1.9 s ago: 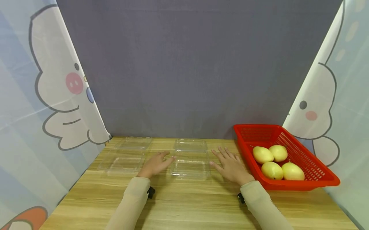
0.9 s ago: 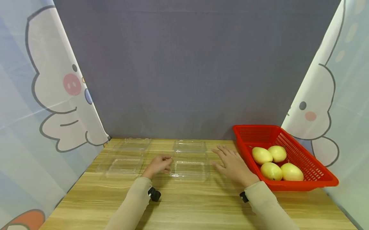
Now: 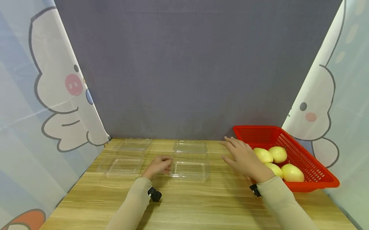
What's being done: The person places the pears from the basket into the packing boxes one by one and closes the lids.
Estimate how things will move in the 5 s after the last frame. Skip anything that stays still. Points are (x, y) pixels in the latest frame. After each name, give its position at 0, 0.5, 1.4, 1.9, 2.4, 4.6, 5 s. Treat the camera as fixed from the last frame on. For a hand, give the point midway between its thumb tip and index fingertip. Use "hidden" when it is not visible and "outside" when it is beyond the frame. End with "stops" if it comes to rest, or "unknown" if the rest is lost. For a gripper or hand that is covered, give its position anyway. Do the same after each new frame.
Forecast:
right hand: (221, 151) (231, 145) (250, 141) (254, 146) (259, 151) (263, 153) (263, 151)

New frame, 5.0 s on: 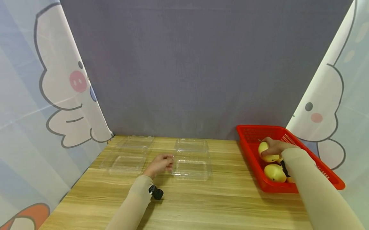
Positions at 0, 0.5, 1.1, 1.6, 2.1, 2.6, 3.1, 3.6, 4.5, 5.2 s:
yellow pear: (268, 152) (266, 148) (261, 142) (252, 140) (242, 141) (229, 143) (218, 147) (208, 151) (193, 159) (187, 162)
right hand: (266, 152) (264, 147) (258, 141) (250, 139) (239, 139) (225, 143) (214, 147) (204, 152) (187, 157) (182, 160)

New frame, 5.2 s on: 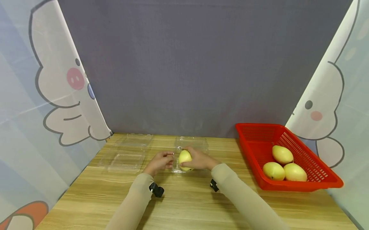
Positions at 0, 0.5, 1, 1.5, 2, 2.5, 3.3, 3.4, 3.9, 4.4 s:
right hand: (180, 158) (178, 160) (178, 160) (178, 160) (181, 157) (185, 151) (203, 141) (206, 140) (229, 139) (243, 139)

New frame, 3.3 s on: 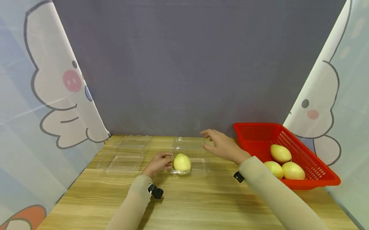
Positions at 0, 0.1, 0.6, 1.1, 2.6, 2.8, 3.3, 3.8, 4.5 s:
right hand: (201, 141) (205, 140) (227, 139) (242, 139) (279, 145) (279, 148) (279, 150) (278, 154) (277, 157)

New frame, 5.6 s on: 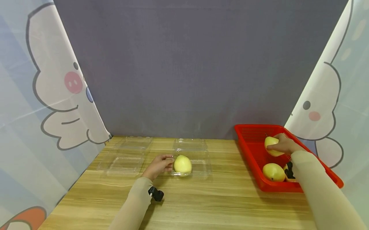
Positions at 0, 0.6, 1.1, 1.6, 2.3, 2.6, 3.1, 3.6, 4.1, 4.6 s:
yellow pear: (274, 146) (267, 139) (261, 134) (252, 131) (237, 135) (231, 138) (219, 145) (208, 152) (203, 156) (200, 158)
right hand: (276, 146) (268, 137) (262, 131) (253, 128) (237, 134) (230, 137) (218, 144) (207, 151) (201, 154) (197, 157)

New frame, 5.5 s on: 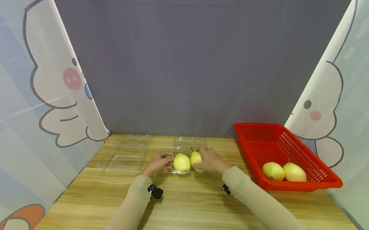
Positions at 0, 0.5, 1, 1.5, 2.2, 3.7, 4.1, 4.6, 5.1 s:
right hand: (194, 161) (194, 160) (194, 159) (197, 151) (207, 146) (206, 147) (206, 148) (207, 145) (207, 144)

